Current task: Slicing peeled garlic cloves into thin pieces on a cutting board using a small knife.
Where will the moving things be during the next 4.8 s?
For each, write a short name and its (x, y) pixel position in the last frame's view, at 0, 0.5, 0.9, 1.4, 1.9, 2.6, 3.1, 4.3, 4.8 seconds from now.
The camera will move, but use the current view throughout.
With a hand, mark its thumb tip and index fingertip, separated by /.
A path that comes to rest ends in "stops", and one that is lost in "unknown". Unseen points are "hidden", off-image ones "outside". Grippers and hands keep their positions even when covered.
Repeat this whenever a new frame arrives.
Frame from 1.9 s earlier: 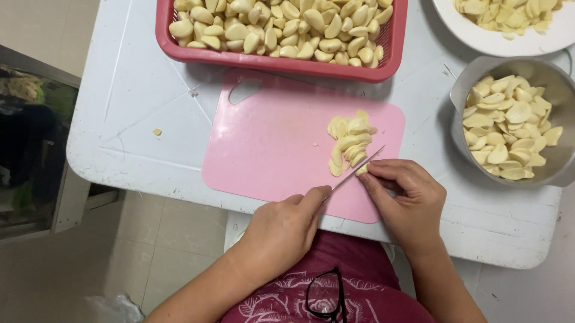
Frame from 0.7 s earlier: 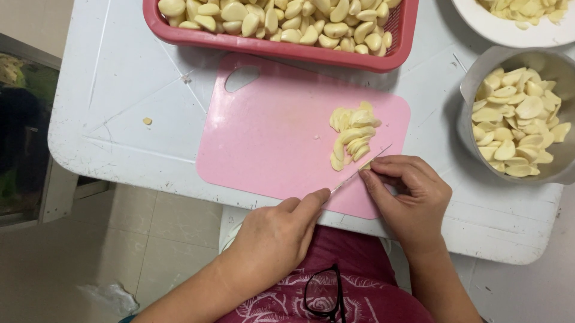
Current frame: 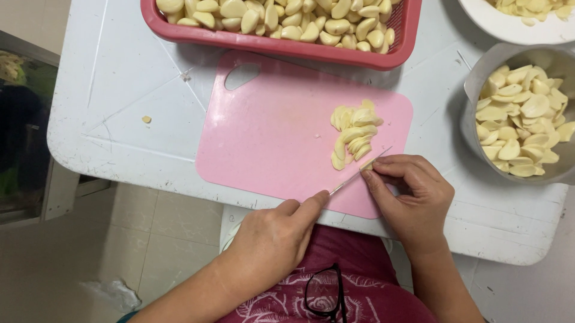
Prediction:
left hand: (310, 221)/(323, 192) (308, 221)/(323, 194) (314, 216)/(329, 188) (309, 218)/(325, 191) (313, 212)/(335, 184) (310, 220)/(326, 191) (307, 220)/(322, 191) (310, 217)/(326, 189) (306, 221)/(321, 195)

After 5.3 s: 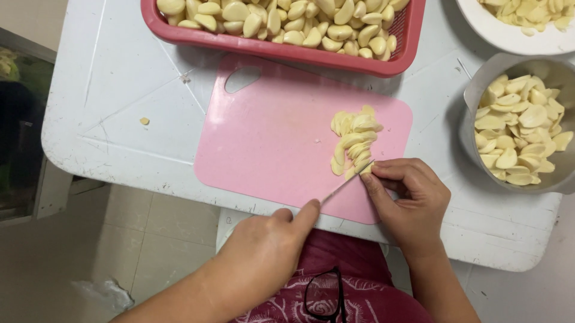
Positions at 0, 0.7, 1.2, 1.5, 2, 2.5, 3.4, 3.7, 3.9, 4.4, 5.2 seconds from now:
small knife: (331, 196) (332, 199) (337, 195) (342, 190) (343, 188) (337, 191) (331, 200) (334, 198) (336, 197) (340, 193) (329, 187)
left hand: (286, 240)/(312, 204) (298, 236)/(314, 206) (304, 231)/(321, 200) (302, 227)/(325, 197) (303, 228)/(327, 193) (296, 229)/(322, 196) (300, 236)/(316, 209) (300, 234)/(318, 206) (301, 235)/(321, 204) (298, 237)/(324, 198) (293, 216)/(309, 198)

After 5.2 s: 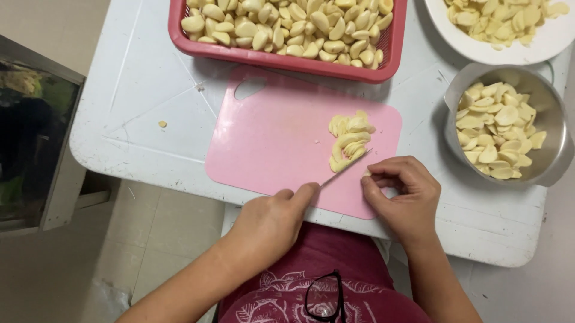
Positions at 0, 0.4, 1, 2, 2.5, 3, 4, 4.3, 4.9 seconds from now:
small knife: (328, 182) (314, 191) (327, 173) (317, 165) (318, 164) (316, 162) stops
peeled garlic clove: (367, 173) (503, 124) hidden hidden hidden hidden hidden hidden hidden
left hand: (295, 210)/(309, 193) (289, 195)/(300, 201) (298, 192)/(312, 184) (290, 186)/(306, 176) (291, 185)/(307, 175) (288, 184)/(306, 174) (287, 181)/(305, 171) stops
right hand: (366, 176)/(370, 169) (506, 127)/(519, 121) (347, 30)/(339, 8) (250, 7)/outside outside outside outside outside outside

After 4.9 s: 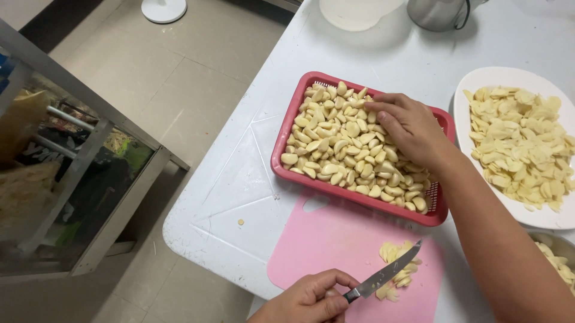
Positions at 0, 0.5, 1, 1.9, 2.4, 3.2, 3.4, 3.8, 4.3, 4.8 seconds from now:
peeled garlic clove: hidden hidden hidden (386, 117) (388, 120) (428, 113) (440, 116) (442, 145) (450, 143) (472, 270)
peeled garlic clove: hidden hidden hidden hidden hidden hidden hidden (422, 149) (431, 145) (444, 268)
left hand: (348, 300)/(360, 292) (346, 300)/(358, 292) (345, 298)/(358, 291) (344, 292)/(357, 288) (345, 294)/(357, 288) (343, 293)/(354, 288) (342, 294)/(355, 288) (342, 292)/(355, 288) (341, 292)/(351, 288) (351, 305)/(369, 281)
right hand: (383, 112)/(364, 106) (402, 114)/(388, 104) (412, 108)/(389, 107) (411, 135)/(385, 104) (385, 123)/(384, 112) (433, 114)/(425, 102) (444, 111)/(441, 105) (424, 151)/(421, 147) (441, 148)/(429, 135) (454, 275)/(442, 259)

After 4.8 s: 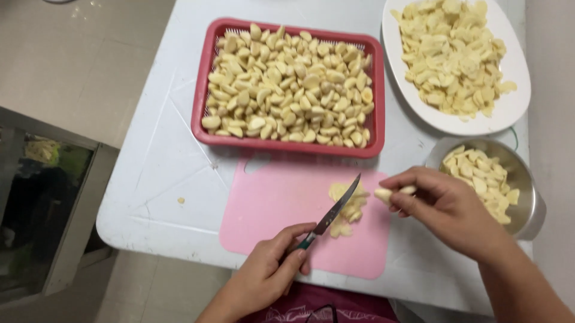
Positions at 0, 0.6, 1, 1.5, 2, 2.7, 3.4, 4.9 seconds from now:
small knife: (323, 224) (345, 255) (346, 251) (348, 246) (351, 249) (354, 245) stops
peeled garlic clove: (408, 190) (398, 234) (395, 236) stops
peeled garlic clove: (384, 195) (380, 227) (373, 226) stops
left hand: (301, 252)/(318, 225) (332, 280)/(340, 255) (333, 279)/(342, 252) (329, 280)/(339, 251) (328, 288)/(340, 255) (326, 296)/(345, 254) (321, 297)/(344, 252) (325, 296)/(343, 253)
right hand: (392, 199)/(381, 187) (381, 237)/(381, 221) (374, 234)/(378, 222) (372, 230)/(378, 222) stops

